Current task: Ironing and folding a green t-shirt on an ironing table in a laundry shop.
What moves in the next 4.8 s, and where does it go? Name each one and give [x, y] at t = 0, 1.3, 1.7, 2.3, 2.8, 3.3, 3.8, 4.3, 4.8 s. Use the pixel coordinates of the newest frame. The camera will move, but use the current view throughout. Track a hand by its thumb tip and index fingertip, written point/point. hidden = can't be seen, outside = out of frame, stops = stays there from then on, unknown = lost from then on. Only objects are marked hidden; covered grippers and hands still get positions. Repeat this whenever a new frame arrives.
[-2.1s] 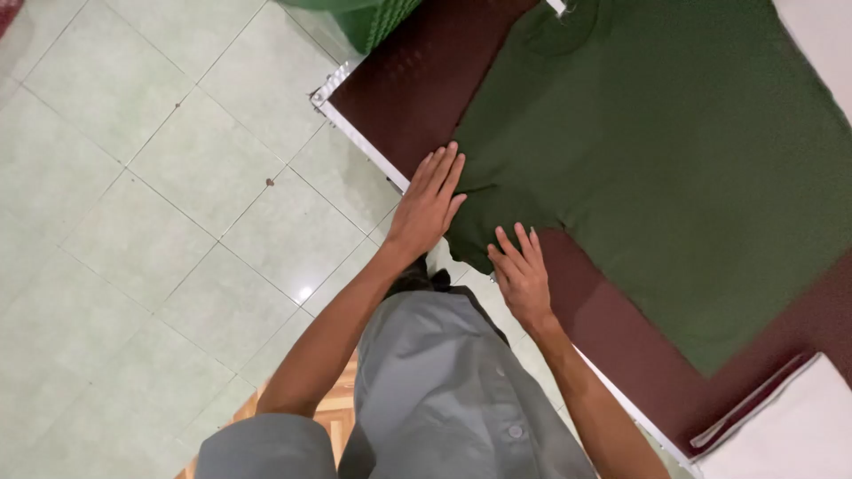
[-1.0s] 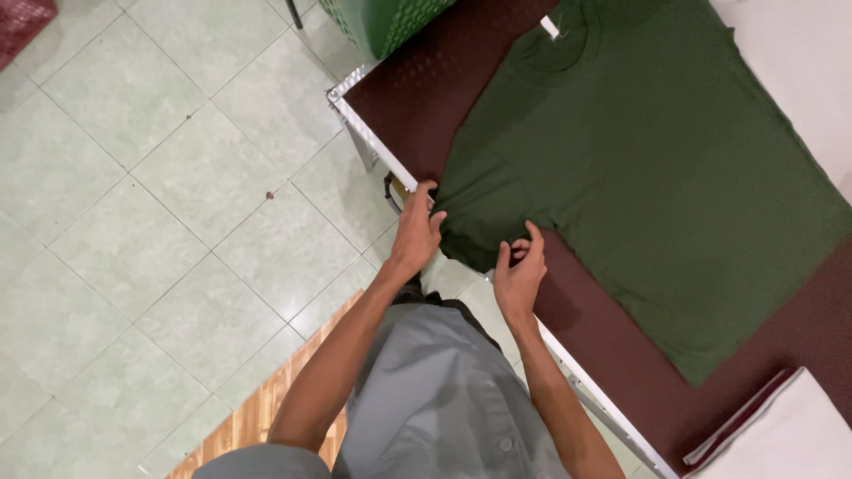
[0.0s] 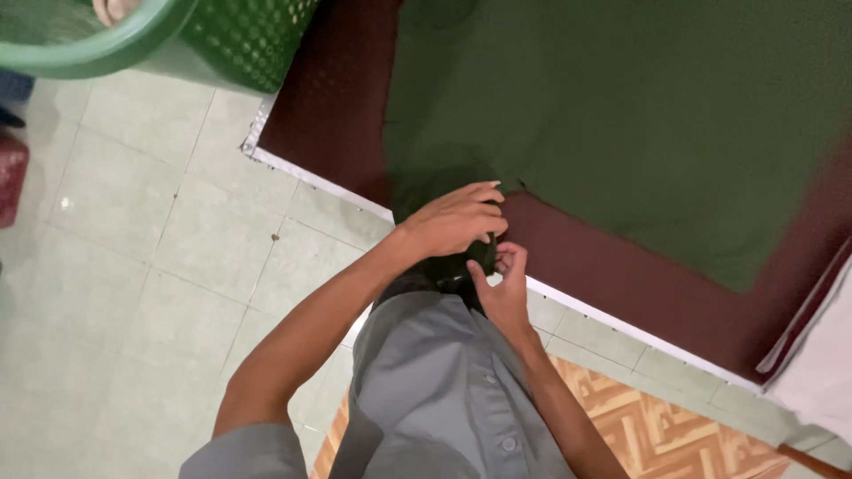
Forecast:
green long-sleeve t-shirt: [612, 73] [573, 50] [577, 62] [589, 61] [604, 45] [576, 48] [564, 50] [554, 53] [577, 74]
left hand: [488, 241]/[486, 234] [442, 169]/[446, 163] [447, 159]/[448, 155] [429, 163]/[415, 149] [408, 174]/[389, 149] [396, 191]/[390, 172] [384, 195]/[381, 173] [358, 166]/[350, 178] [411, 192]/[418, 180]
right hand: [469, 260]/[497, 247] [547, 264]/[551, 261] [600, 280]/[594, 264] [590, 240]/[592, 212] [492, 191]/[494, 186] [475, 177]/[468, 156] [467, 172]/[467, 146] [450, 144]/[456, 130] [486, 174]/[482, 157]

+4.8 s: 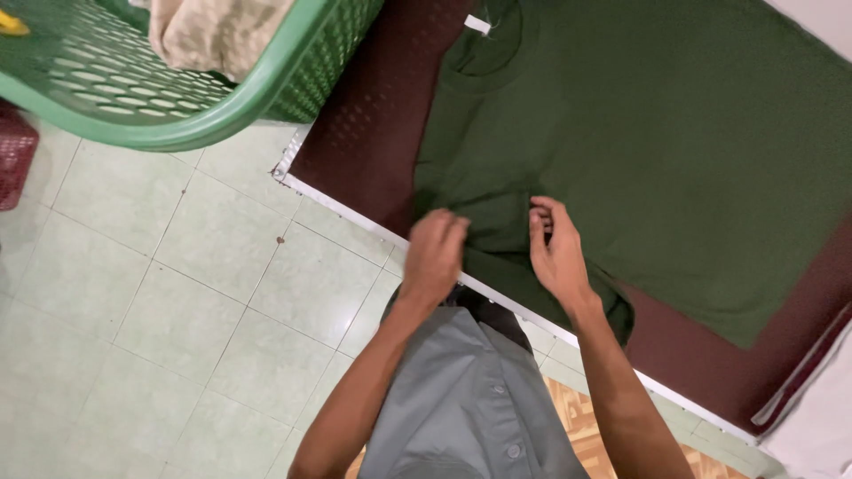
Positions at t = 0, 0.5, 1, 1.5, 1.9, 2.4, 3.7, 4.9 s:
green long-sleeve t-shirt: [632, 133] [655, 134] [646, 140] [662, 145] [657, 140] [646, 142] [653, 139] [623, 129]
left hand: [461, 232]/[469, 220] [530, 236]/[531, 227] [529, 216]/[528, 216] [528, 210]/[532, 203] [537, 205]/[533, 198] [537, 192]/[520, 193] [489, 211]/[484, 205] [439, 246]/[436, 237]
right hand: [535, 218]/[531, 200] [557, 274]/[568, 258] [633, 329]/[639, 317] [666, 343]/[663, 335] [694, 301]/[682, 307] [705, 311]/[693, 308] [545, 189]/[540, 188] [500, 196]/[492, 181]

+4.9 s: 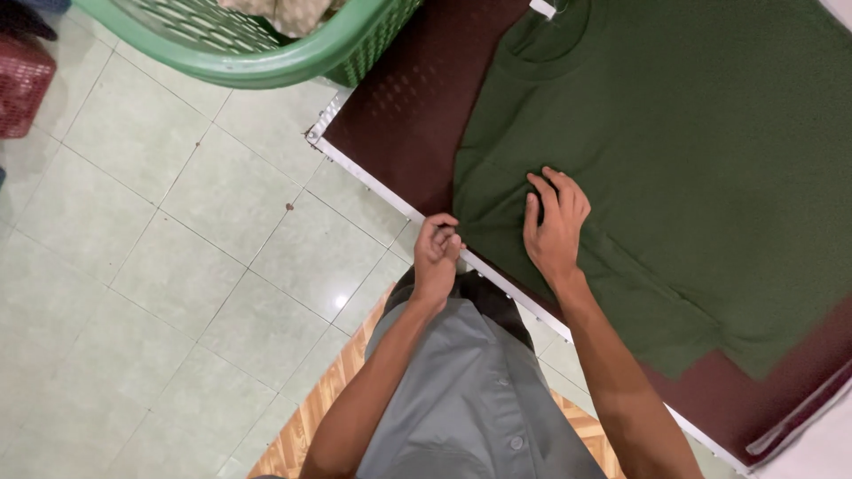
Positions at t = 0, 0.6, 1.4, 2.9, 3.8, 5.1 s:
green long-sleeve t-shirt: [672, 146] [675, 151] [683, 158] [683, 154] [675, 152] [680, 163]
left hand: [456, 233]/[455, 223] [476, 234]/[469, 215] [469, 228]/[472, 229] [468, 169]/[456, 174] [488, 243]/[477, 226] [461, 222]/[449, 235]
right hand: [531, 192]/[526, 176] [531, 195]/[527, 178] [539, 195]/[533, 180] [531, 199]/[529, 181] [528, 198]/[526, 179] [553, 189]/[555, 186]

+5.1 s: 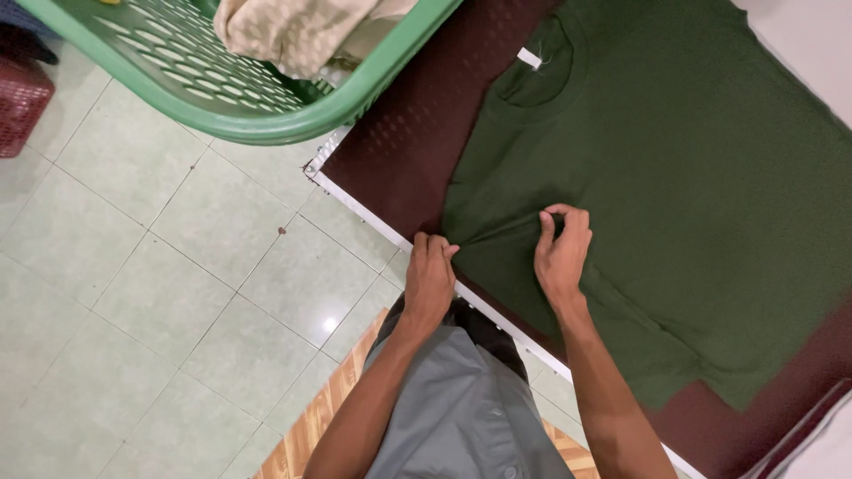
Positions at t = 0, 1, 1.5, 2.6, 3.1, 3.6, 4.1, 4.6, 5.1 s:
green long-sleeve t-shirt: [659, 193] [660, 199] [671, 201] [677, 180] [676, 169] [693, 160] [703, 160] [722, 152] [696, 157]
left hand: [456, 242]/[444, 255] [450, 247]/[453, 244] [515, 264]/[530, 234] [597, 305]/[612, 284] [615, 306]/[618, 305] [628, 298]/[624, 299] [608, 287]/[623, 301] [612, 289]/[623, 295] [597, 284]/[607, 267]
right hand: [542, 213]/[545, 211] [513, 237]/[524, 205] [538, 267]/[558, 236] [656, 344]/[661, 327] [677, 352]/[674, 343] [679, 349]/[680, 348] [691, 354]/[682, 358] [673, 330]/[673, 311] [619, 314]/[621, 310]

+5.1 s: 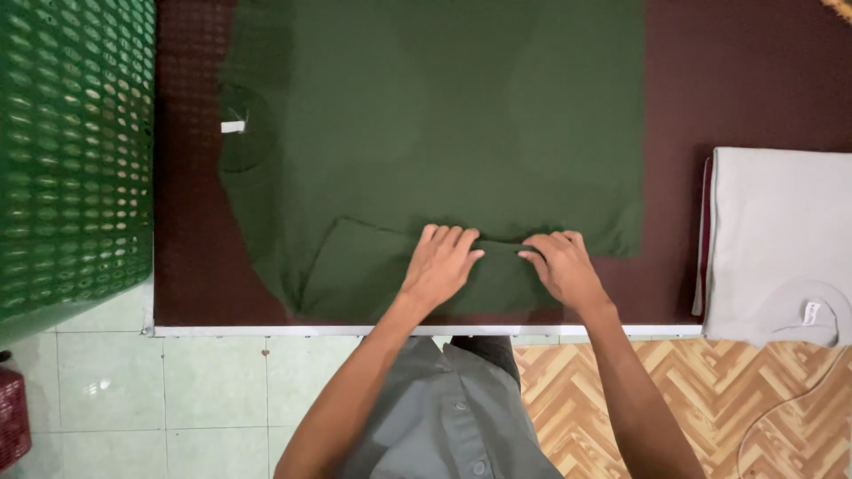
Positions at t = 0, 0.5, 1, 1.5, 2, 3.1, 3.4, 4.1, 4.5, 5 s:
green long-sleeve t-shirt: [433, 126] [457, 141] stops
left hand: [479, 253]/[475, 235] [447, 246]/[445, 221] [397, 248]/[378, 213] [376, 268]/[356, 230] [404, 253]/[399, 217] [477, 243]/[470, 199] [519, 244]/[516, 197] [549, 239]/[552, 195] [548, 237]/[551, 193] [489, 210]/[484, 172]
right hand: [525, 256]/[527, 249] [517, 249]/[515, 218] [509, 255]/[533, 221] [465, 265]/[481, 223] [411, 252]/[414, 215] [538, 226]/[568, 199] [533, 214]/[561, 181] [644, 191]/[663, 179] [606, 191]/[616, 166] [499, 190]/[506, 154]

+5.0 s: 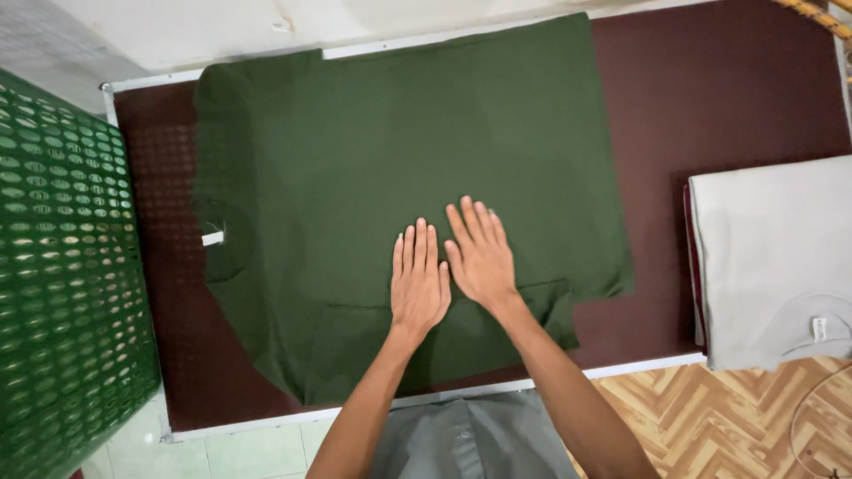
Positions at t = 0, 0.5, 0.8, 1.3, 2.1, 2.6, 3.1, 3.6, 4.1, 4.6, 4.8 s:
green long-sleeve t-shirt: [413, 200] [413, 200] [413, 200] [413, 200] [413, 200] [413, 200] [413, 200] [413, 200] [337, 242] [328, 246] [327, 246]
left hand: [443, 263]/[432, 228] [449, 264]/[432, 228] [453, 263]/[436, 225] [451, 266]/[437, 227] [456, 278]/[445, 239] [413, 308]/[405, 273] [371, 337]/[351, 306] [328, 364]/[304, 336] [237, 358]/[221, 357] [231, 371]/[218, 370] [234, 381]/[232, 381]
right hand: [450, 242]/[451, 208] [552, 225]/[577, 194] [502, 229]/[512, 192] [502, 241]/[515, 206] [564, 271]/[582, 238] [506, 300]/[516, 264] [433, 322]/[439, 286] [340, 350]/[326, 317] [281, 381]/[258, 354] [269, 389]/[242, 370] [264, 392]/[237, 381]

